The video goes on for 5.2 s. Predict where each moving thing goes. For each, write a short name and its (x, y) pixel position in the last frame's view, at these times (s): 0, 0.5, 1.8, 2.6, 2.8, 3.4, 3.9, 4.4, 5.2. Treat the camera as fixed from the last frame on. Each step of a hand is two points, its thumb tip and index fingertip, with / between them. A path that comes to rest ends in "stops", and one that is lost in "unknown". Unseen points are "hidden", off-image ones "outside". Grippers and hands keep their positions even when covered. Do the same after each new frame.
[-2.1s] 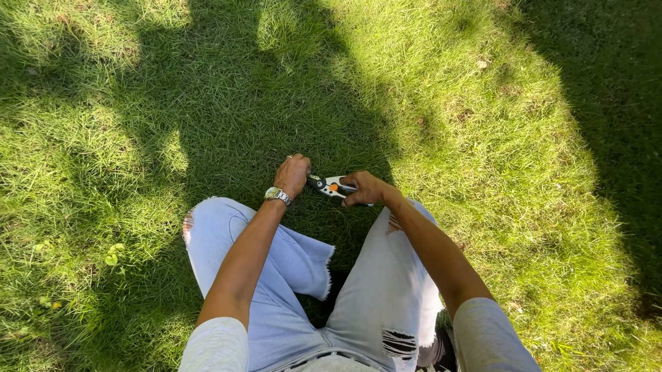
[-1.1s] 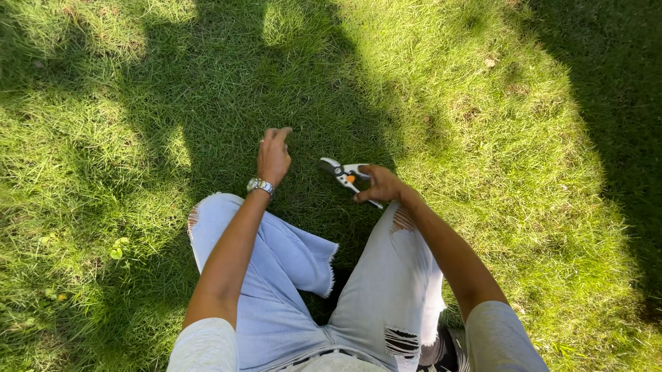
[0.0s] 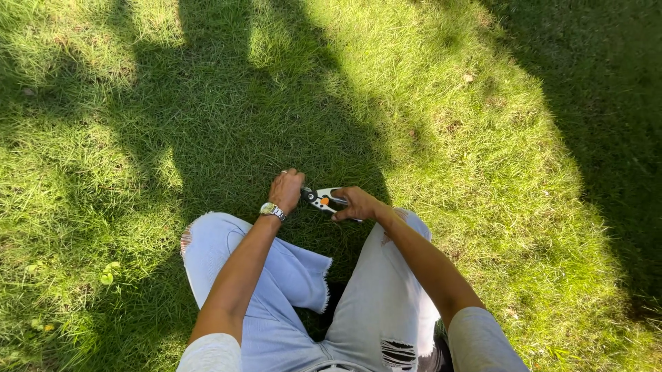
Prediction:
white and black pruning shears with orange button: (326, 200) (322, 200) (334, 198) (323, 202) (334, 199) (312, 208) (310, 210) (308, 209) (314, 204)
left hand: (296, 182)/(299, 183) (295, 181)/(298, 182) (302, 210)/(299, 187) (286, 192)/(291, 192) (283, 191)/(288, 190) (280, 195)/(284, 196) (280, 195)/(284, 195) (280, 197)/(284, 195) (282, 192)/(284, 194)
right hand: (334, 221)/(333, 204) (328, 222)/(329, 203) (346, 220)/(338, 185) (336, 220)/(330, 201) (343, 222)/(338, 188) (323, 229)/(316, 195) (320, 230)/(314, 207) (319, 228)/(315, 207) (325, 225)/(321, 188)

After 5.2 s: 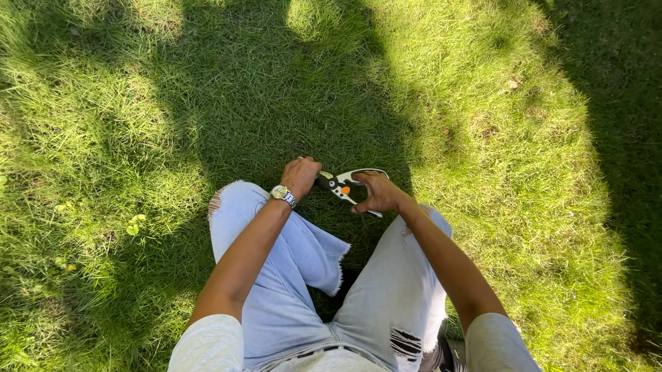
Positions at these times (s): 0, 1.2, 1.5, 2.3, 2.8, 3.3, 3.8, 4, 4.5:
white and black pruning shears with orange button: (345, 188) (334, 193) (333, 191) (332, 188) (353, 185) (328, 189) (332, 189) (329, 189) (341, 186)
left hand: (314, 172)/(315, 174) (303, 168)/(307, 173) (302, 167)/(306, 173) (306, 172)/(307, 171) (310, 181)/(299, 174) (295, 165)/(299, 167) (294, 167)/(298, 166) (295, 165)/(298, 166) (277, 138)/(271, 133)
right hand: (354, 211)/(354, 174) (343, 216)/(341, 179) (341, 211)/(338, 190) (340, 208)/(338, 184) (360, 209)/(361, 170) (337, 212)/(335, 174) (338, 211)/(339, 178) (336, 211)/(337, 179) (348, 210)/(349, 174)

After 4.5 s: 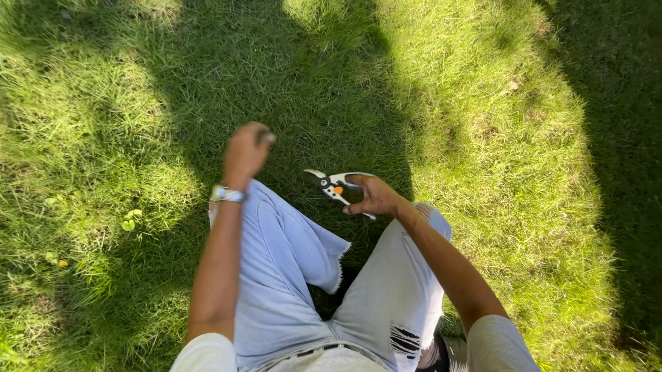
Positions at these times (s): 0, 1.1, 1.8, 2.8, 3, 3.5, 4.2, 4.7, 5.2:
white and black pruning shears with orange button: (338, 188) (310, 146) (317, 145) (337, 200) (342, 208) (356, 193) (337, 211) (337, 209) (330, 210)
left hand: (274, 137)/(267, 132) (216, 254)/(184, 235) (250, 250)/(232, 226) (297, 210)/(289, 195) (295, 205)/(292, 201) (310, 217)/(303, 193) (302, 199)/(301, 198) stops
right hand: (346, 212)/(346, 176) (324, 151)/(311, 146) (339, 164)/(305, 147) (344, 230)/(347, 184) (350, 237)/(349, 191) (360, 221)/(363, 180) (347, 238)/(344, 196) (347, 232)/(345, 205) (341, 236)/(340, 197)

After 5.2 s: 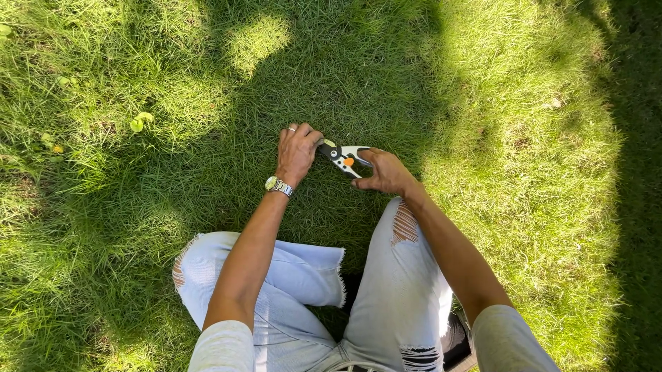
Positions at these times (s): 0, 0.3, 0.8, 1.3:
white and black pruning shears with orange button: (349, 160) (352, 160) (379, 140) (376, 159)
left hand: (321, 142)/(321, 140) (322, 143)/(320, 141) (331, 153)/(335, 148) (317, 145)/(317, 145)
right hand: (353, 188)/(360, 152) (359, 184)/(361, 163) (372, 169)/(395, 134) (381, 187)/(388, 148)

